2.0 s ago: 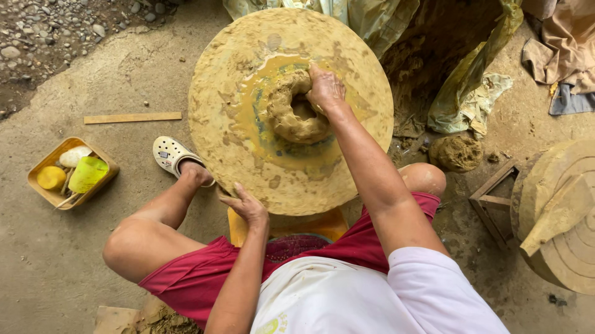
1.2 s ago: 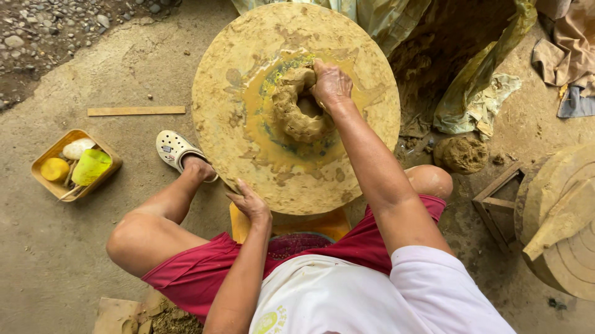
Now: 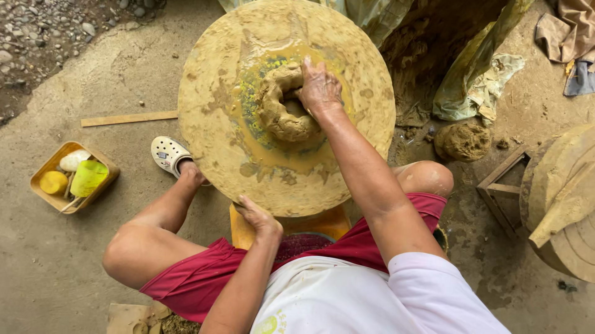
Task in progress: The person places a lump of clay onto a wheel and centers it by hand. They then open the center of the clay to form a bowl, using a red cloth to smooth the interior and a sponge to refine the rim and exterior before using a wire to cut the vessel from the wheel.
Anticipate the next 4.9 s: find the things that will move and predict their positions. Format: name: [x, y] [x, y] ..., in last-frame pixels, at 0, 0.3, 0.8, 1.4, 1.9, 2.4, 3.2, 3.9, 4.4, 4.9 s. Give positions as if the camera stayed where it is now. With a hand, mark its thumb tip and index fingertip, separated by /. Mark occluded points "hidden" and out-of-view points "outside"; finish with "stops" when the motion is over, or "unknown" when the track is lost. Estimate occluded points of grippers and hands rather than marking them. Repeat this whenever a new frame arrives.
hollowed ring of wet clay: [293, 102] [298, 104] [298, 108] [296, 107] [298, 102] [300, 102] [297, 91] [291, 89] stops
left hand: [241, 196]/[238, 191] [265, 196]/[265, 194] [302, 209]/[272, 204] [239, 154]/[212, 148] [271, 198]/[268, 197] [261, 197]/[258, 192] [202, 142]/[185, 145] [308, 218]/[306, 218] [309, 219]/[307, 219] [214, 128]/[193, 128]
right hand: [299, 95]/[307, 59] [298, 112]/[298, 49] [300, 106]/[300, 52] [311, 100]/[307, 48] [303, 98]/[308, 43] [301, 109]/[309, 49] [339, 112]/[333, 102] [323, 123]/[326, 104] [320, 122]/[325, 107] [319, 123]/[325, 109]

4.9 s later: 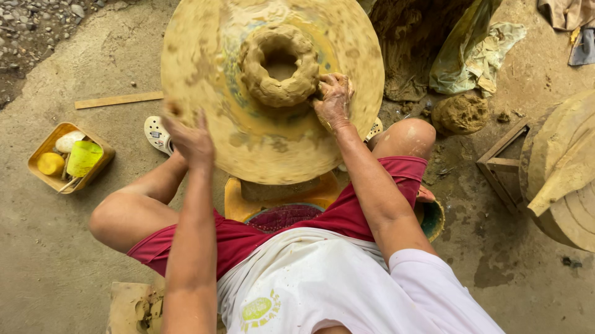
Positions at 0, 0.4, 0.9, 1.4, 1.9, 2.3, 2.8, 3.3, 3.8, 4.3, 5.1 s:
round pottery wheel: [272, 78] [273, 76] [271, 75] [272, 77] [272, 77] [278, 78] [293, 73] [303, 73] [303, 73] [303, 73] [277, 91]
hollowed ring of wet clay: [279, 66] [279, 65] [278, 66] [282, 63] [279, 63] [282, 64] [299, 68] stops
left hand: [201, 107]/[183, 109] [269, 169]/[262, 166] [247, 165]/[251, 169] [261, 174]/[264, 173] [254, 172]/[245, 166] [256, 173]/[238, 167] [249, 180]/[227, 175] [248, 185]/[223, 178] [226, 186]/[207, 175] [218, 184]/[199, 173] [179, 122]/[159, 125]
right hand: [309, 98]/[313, 83] [307, 99]/[309, 82] [317, 97]/[317, 83] [309, 97]/[315, 85] [302, 106]/[313, 90] [292, 117]/[313, 105] [412, 97]/[419, 78] [509, 5]/outside [476, 192]/[483, 186] [386, 215]/[386, 213] [463, 127]/[461, 111]

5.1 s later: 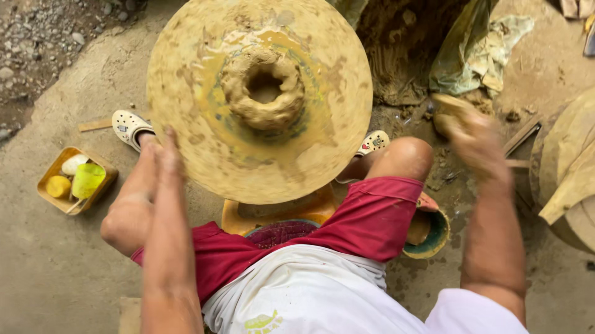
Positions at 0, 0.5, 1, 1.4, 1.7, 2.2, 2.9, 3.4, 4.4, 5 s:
round pottery wheel: [260, 98] [255, 90] [251, 86] [253, 86] [255, 84] [258, 88] [252, 81] stops
hollowed ring of wet clay: [263, 88] [261, 83] [263, 81] [263, 80] [263, 78] [264, 79] [259, 74] stops
left hand: [168, 134]/[151, 137] [228, 195]/[220, 190] [235, 192]/[226, 186] [167, 116]/[144, 116] [200, 155]/[187, 160] [175, 115]/[153, 119] [196, 148]/[184, 159] [172, 128]/[163, 134] [161, 91]/[119, 88] [190, 133]/[162, 136]
right hand: [449, 127]/[448, 110] [256, 73]/[255, 32] [273, 73]/[287, 50] [269, 74]/[283, 44] [272, 73]/[286, 45] [273, 74]/[285, 45] [273, 70]/[286, 45] [276, 71]/[286, 46] [275, 70]/[286, 49] [281, 67]/[287, 49]

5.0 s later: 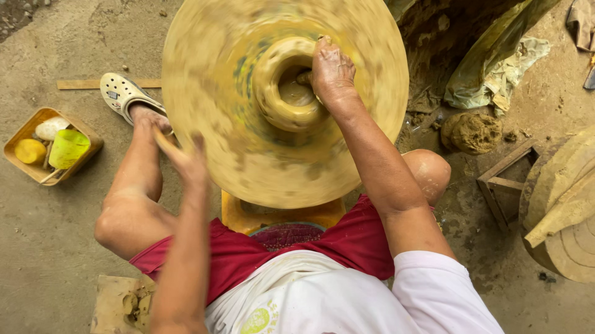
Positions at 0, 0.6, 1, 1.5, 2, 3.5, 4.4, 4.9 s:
round pottery wheel: [285, 90] [285, 92] [291, 88] [294, 86] [318, 82] stops
hollowed ring of wet clay: [294, 84] [297, 86] [300, 82] [302, 81] [326, 85] stops
red cloth: hidden [426, 216] [426, 216] [426, 216] [426, 216] [426, 216] [423, 240] hidden
left hand: [203, 136]/[164, 128] [177, 114]/[152, 109] [290, 210]/[295, 216] [298, 216]/[299, 212] [291, 220]/[292, 209] [281, 225]/[282, 210] stops
right hand: [315, 70]/[326, 50] [300, 86]/[330, 49] [299, 84]/[330, 52] [296, 79]/[332, 46] [457, 111]/[492, 100] [398, 242]/[398, 245] [438, 246]/[448, 243] [374, 211]/[377, 207]

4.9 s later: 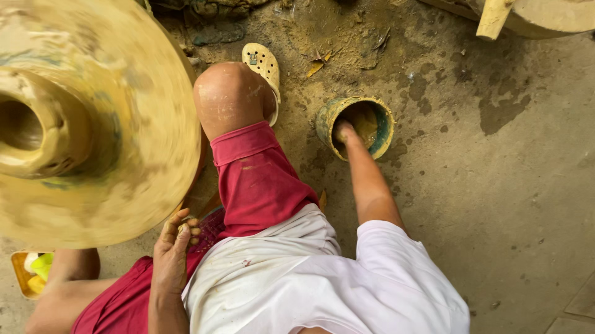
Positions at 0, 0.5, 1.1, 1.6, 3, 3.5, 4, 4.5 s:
red cloth: hidden hidden hidden hidden hidden [361, 123] [422, 180] [420, 149]
left hand: [186, 227]/[187, 214] [187, 228]/[187, 213] [185, 227]/[185, 214] [184, 231]/[184, 216] [159, 250]/[155, 231] [262, 191]/[262, 158] [406, 161]/[414, 146] [430, 173]/[432, 161]
right hand: [339, 125]/[340, 120] [336, 129]/[337, 126] [339, 123]/[342, 122] [338, 121]/[342, 122] [346, 108]/[346, 110] [350, 132]/[355, 121] [393, 160]/[416, 169] [354, 154]/[363, 139]

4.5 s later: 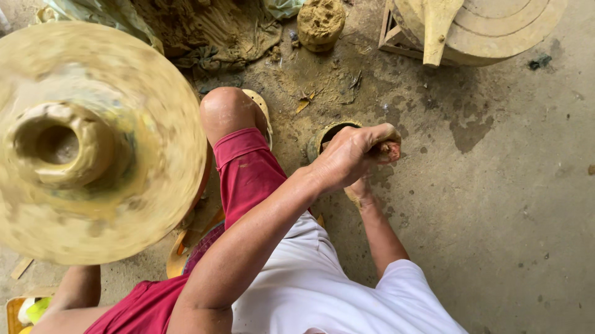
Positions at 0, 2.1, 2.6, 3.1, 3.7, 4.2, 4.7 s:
round pottery wheel: [74, 142] [113, 152] [91, 168] [114, 154] [124, 154] [128, 150] [117, 151]
red cloth: [390, 150] [22, 46] [32, 158] [122, 138] [126, 145] stops
left hand: [391, 156]/[391, 145] [178, 219]/[150, 245] [87, 217]/[61, 215] [82, 195]/[29, 214] [146, 225]/[133, 246] [131, 231]/[132, 243] [118, 232]/[121, 239]
right hand: [338, 169]/[344, 154] outside outside [107, 114]/[107, 81] [117, 130]/[115, 110] [120, 128]/[116, 109] [118, 132]/[113, 105]

